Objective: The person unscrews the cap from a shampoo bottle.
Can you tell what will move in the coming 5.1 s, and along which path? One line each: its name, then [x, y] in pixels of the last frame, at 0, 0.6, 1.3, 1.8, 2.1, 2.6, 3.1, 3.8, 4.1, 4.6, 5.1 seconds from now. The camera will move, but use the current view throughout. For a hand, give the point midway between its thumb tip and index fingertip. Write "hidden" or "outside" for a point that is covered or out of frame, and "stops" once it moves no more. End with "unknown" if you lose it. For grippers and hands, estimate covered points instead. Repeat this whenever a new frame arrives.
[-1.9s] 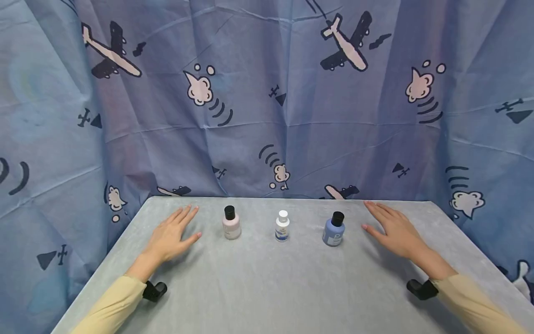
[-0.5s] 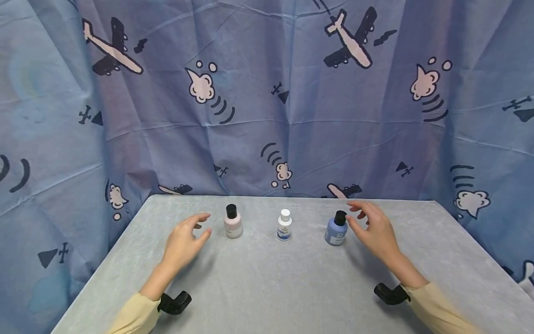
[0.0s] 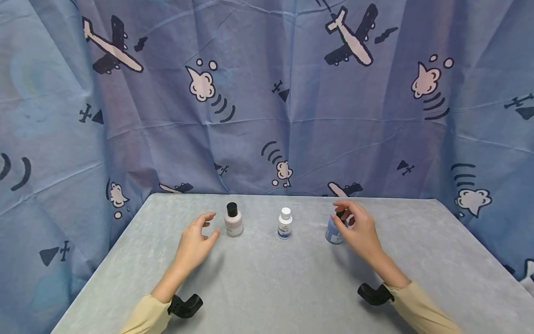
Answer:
black cap of the pink bottle: [232, 209] [232, 209] [232, 209] [232, 209] [232, 209] [232, 209] [232, 209] [234, 209] [236, 209] [239, 210] [243, 210]
left hand: [227, 221] [232, 218] [234, 218] [238, 216] [239, 217] [242, 217] [243, 217] [245, 217] [246, 218] [248, 218] [250, 219]
right hand: [341, 210] [317, 208] [298, 209] [285, 212] [279, 211] [271, 212] [266, 214] [261, 213] [259, 212] [255, 209] [252, 208]

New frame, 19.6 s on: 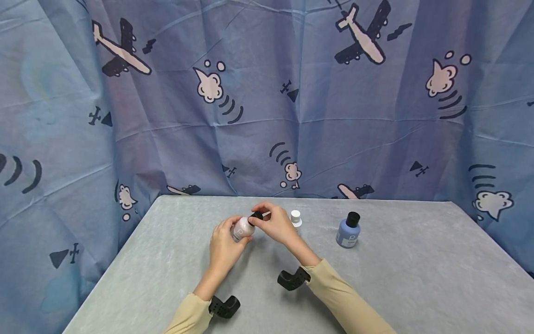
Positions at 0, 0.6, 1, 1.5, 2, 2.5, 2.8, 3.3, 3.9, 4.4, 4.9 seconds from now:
black cap of the pink bottle: [256, 217] [255, 216] [256, 215] [258, 214] [259, 213] [258, 216] [258, 217] [256, 223] [257, 229] stops
left hand: [255, 226] [257, 226] [256, 226] [256, 225] [253, 223] [249, 223] [247, 224] stops
right hand: [260, 215] [261, 215] [262, 215] [263, 213] [265, 211] [265, 214] [266, 217] [264, 222] [264, 229] stops

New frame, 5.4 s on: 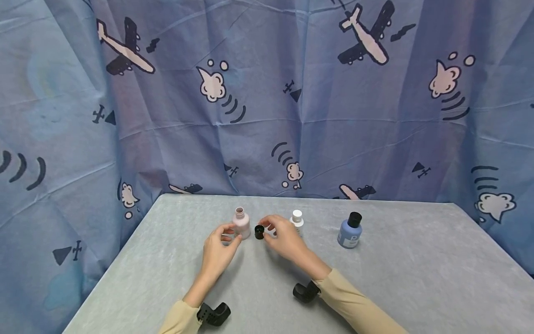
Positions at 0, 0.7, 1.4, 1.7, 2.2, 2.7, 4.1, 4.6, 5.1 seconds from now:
left hand: [248, 230] [265, 236] [287, 237] [290, 232] [295, 223] [305, 224] stops
right hand: [271, 229] [284, 232] [310, 235] [314, 233] [317, 227] [314, 223] [308, 214] [305, 212] [303, 212]

